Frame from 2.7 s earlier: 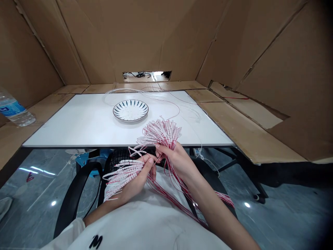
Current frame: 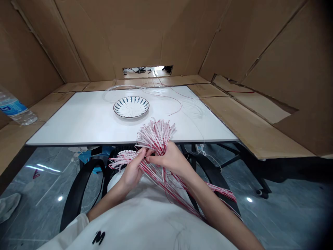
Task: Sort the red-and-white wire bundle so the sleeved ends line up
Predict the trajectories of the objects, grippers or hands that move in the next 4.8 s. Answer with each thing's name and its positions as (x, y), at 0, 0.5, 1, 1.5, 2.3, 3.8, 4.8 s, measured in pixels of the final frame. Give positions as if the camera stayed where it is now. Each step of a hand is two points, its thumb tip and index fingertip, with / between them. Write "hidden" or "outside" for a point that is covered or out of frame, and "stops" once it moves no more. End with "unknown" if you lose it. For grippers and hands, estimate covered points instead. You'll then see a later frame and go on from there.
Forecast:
left hand: (148, 149)/(152, 152) (151, 150)/(153, 155) (153, 155)/(158, 153) (154, 167)/(156, 177) (153, 164)/(160, 157) (153, 166)/(159, 161) (157, 166)/(162, 170)
right hand: (149, 157)/(148, 158) (147, 153)/(152, 156) (152, 144)/(155, 151) (145, 158)/(148, 160) (150, 148)/(155, 153) (150, 153)/(153, 160) (146, 155)/(145, 151)

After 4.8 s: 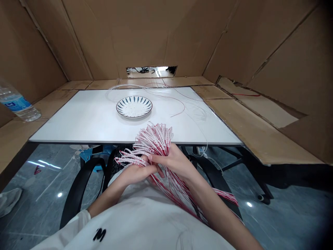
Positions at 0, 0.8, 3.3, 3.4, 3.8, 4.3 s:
red-and-white wire bundle: (156, 147) (155, 149) (155, 148) (156, 147) (161, 142) (161, 142)
left hand: (159, 168)/(164, 172) (157, 170)/(164, 168) (161, 175)/(164, 175) (163, 172)/(164, 173) (162, 159)/(162, 169) (162, 161)/(164, 170)
right hand: (148, 156)/(148, 151) (146, 162)/(145, 151) (148, 158)/(145, 147) (149, 156)/(147, 146) (151, 149)/(155, 150) (151, 149)/(152, 146)

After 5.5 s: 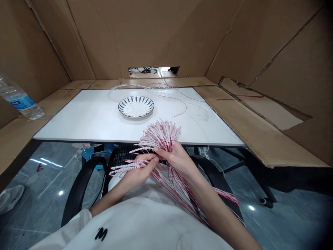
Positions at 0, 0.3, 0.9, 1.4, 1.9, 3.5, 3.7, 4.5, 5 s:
red-and-white wire bundle: (163, 142) (164, 140) (162, 142) (160, 143) (163, 140) (156, 147) (156, 146) (153, 149) (156, 147)
left hand: (159, 158)/(163, 168) (160, 160)/(164, 167) (162, 163)/(161, 177) (165, 163)/(162, 174) (157, 157)/(157, 152) unknown
right hand: (154, 148)/(156, 147) (155, 145)/(158, 152) (153, 149)/(154, 150) (152, 150)/(154, 151) (154, 147)/(160, 153) (149, 157)/(147, 152) (151, 155)/(149, 153) (147, 160)/(146, 154) (148, 157)/(150, 154)

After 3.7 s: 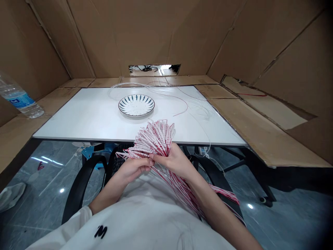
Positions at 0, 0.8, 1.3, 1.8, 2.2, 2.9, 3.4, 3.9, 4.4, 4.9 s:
left hand: (153, 163)/(151, 162) (154, 175)/(151, 174) (156, 176)/(154, 172) (159, 171)/(157, 164) (160, 179)/(154, 174) (159, 180)/(159, 171) (161, 174)/(160, 168) (173, 182)/(173, 178) (170, 180)/(171, 176) (170, 182)/(171, 177)
right hand: (152, 155)/(149, 152) (148, 160)/(146, 153) (149, 156)/(150, 154) (150, 153)/(147, 151) (149, 160)/(151, 159) (150, 165)/(146, 156) (150, 155)/(154, 155) (154, 151)/(153, 145) stops

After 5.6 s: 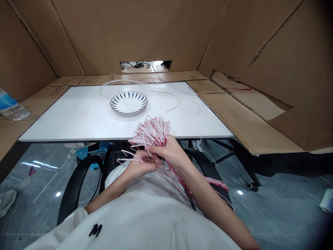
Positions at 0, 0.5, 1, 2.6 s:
red-and-white wire bundle: (154, 138) (155, 139) (155, 139) (149, 144)
left hand: (162, 166)/(160, 163) (154, 153)/(151, 150) (155, 156)/(152, 148) unknown
right hand: (148, 148)/(153, 148) (151, 152)/(141, 139) (150, 152)/(147, 148) (144, 155)/(140, 147)

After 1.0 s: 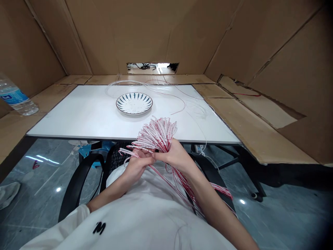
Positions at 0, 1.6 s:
red-and-white wire bundle: (159, 141) (153, 145)

